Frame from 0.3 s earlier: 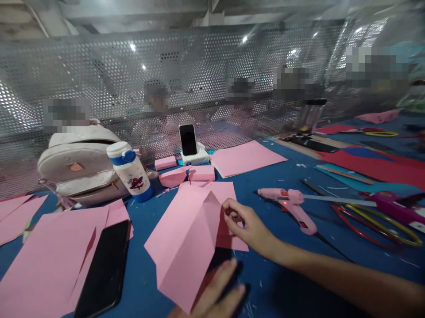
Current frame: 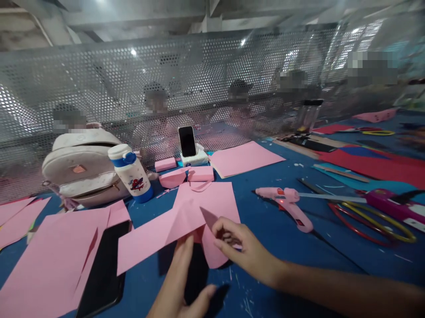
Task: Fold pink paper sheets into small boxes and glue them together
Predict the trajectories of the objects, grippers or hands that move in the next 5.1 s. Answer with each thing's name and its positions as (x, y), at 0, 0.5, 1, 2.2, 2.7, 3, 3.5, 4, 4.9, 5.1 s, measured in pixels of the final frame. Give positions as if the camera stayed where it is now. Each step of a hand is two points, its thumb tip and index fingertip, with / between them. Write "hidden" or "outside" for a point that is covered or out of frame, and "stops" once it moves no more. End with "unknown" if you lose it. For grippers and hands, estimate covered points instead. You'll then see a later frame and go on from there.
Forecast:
creased pink paper sheet: (183, 225) (175, 230) (190, 212) (195, 220) (197, 221) (198, 221) (197, 221) (196, 221) (200, 220) (200, 220)
left hand: (203, 281)/(193, 235) (189, 277)/(198, 251) (173, 242)/(188, 245) (182, 263)/(204, 257) (186, 264)/(205, 259) (185, 265)/(205, 259) (183, 267)/(205, 260) (182, 264)/(203, 258) stops
right hand: (214, 240)/(216, 242) (213, 279)/(195, 269) (220, 243)/(209, 237) (221, 242)/(220, 245) (223, 242)/(221, 248) (224, 243)/(222, 251) (224, 244)/(223, 252) (224, 241)/(223, 249) (222, 252)/(224, 252) (220, 251)/(222, 250)

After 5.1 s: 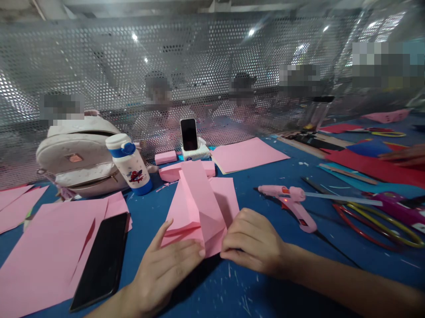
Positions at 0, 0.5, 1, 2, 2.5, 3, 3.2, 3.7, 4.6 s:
left hand: (178, 261)/(202, 254) (182, 262)/(207, 258) (178, 258)/(201, 251) (177, 255)/(199, 246) (178, 257)/(202, 250) (176, 256)/(199, 246) (176, 257)/(198, 246) (176, 256)/(199, 245) (185, 267)/(210, 260)
right hand: (222, 249)/(224, 249) (226, 244)/(225, 251) (230, 245)/(228, 247) (228, 234)/(228, 237) (235, 242)/(233, 244) (232, 242)/(228, 239) (229, 244)/(227, 241) (234, 235)/(231, 236) (227, 245)/(227, 252)

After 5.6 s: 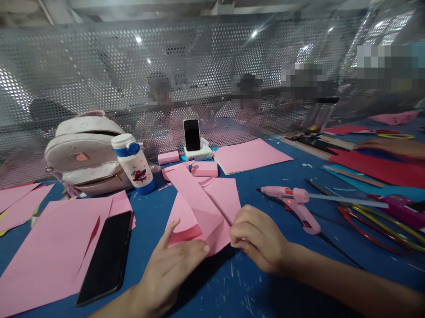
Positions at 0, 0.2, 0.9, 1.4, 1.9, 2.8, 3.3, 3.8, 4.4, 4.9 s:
creased pink paper sheet: (202, 216) (203, 215) (202, 213) (201, 213) (201, 213) (208, 215) (210, 220) (240, 246) (202, 240) (197, 251)
left hand: (184, 261)/(206, 249) (183, 261)/(205, 248) (182, 259)/(205, 245) (182, 260)/(204, 244) (182, 260)/(204, 244) (184, 262)/(206, 244) (189, 273)/(214, 265) (193, 296)/(212, 283) (150, 212)/(172, 213) (154, 215)/(162, 194)
right hand: (236, 235)/(234, 244) (240, 239)/(236, 242) (238, 235)/(234, 235) (240, 226)/(238, 228) (233, 243)/(230, 236) (237, 251)/(235, 247) (271, 281)/(260, 288) outside/(352, 317) (240, 230)/(226, 211) (218, 214)/(211, 206)

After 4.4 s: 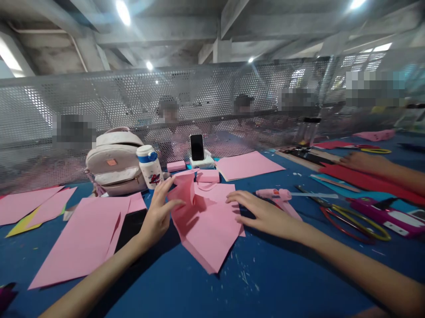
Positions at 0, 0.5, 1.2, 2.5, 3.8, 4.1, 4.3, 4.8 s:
creased pink paper sheet: (207, 224) (203, 233) (201, 244) (203, 202) (201, 219) (200, 217) (201, 214) (204, 215)
left hand: (168, 203)/(185, 204) (173, 204)/(177, 191) (201, 232)/(202, 235) (193, 225)/(190, 193) (188, 215)/(183, 204) unknown
right hand: (236, 217)/(225, 205) (220, 208)/(214, 202) (224, 229)/(210, 223) (217, 220)/(216, 229) (220, 225)/(215, 227) (224, 218)/(215, 221) stops

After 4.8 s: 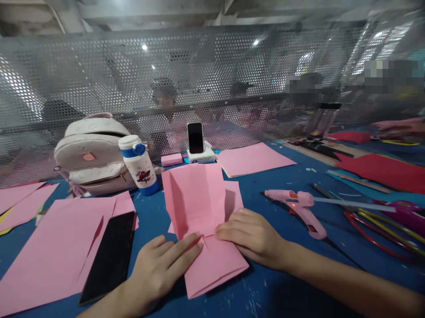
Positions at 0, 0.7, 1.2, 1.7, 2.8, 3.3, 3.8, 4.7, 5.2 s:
creased pink paper sheet: (203, 228) (200, 229) (199, 229) (196, 210) (211, 233) (212, 233) (210, 233) (213, 231) (215, 237)
left hand: (184, 258)/(200, 244) (184, 258)/(195, 246) (183, 255)/(191, 249) (188, 238)/(185, 239) (190, 278)/(205, 255) (186, 300)/(211, 257) (194, 286)/(208, 262) (192, 296)/(208, 264) (193, 296)/(208, 264)
right hand: (229, 236)/(216, 236) (227, 242)/(215, 241) (225, 245)/(213, 244) (222, 229)/(222, 234) (224, 242)/(220, 243) (226, 247)/(211, 245) (224, 251)/(212, 248) (219, 254)/(211, 254) (246, 268)/(214, 246)

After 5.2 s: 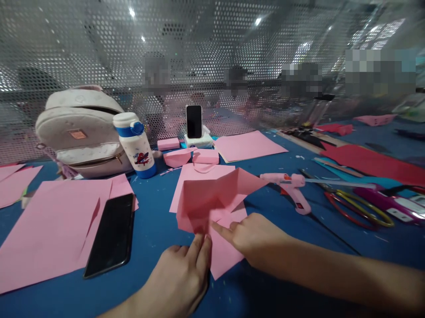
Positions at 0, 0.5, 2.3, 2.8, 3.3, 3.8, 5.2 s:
creased pink paper sheet: (216, 215) (215, 213) (216, 212) (211, 201) (209, 203) (206, 191) (205, 193)
left hand: (197, 263)/(210, 237) (203, 263)/(216, 237) (225, 286)/(215, 236) (202, 238)/(208, 233) (203, 242)/(206, 221) (192, 211)/(186, 186) (194, 217)/(196, 205)
right hand: (243, 239)/(214, 222) (246, 234)/(218, 214) unknown

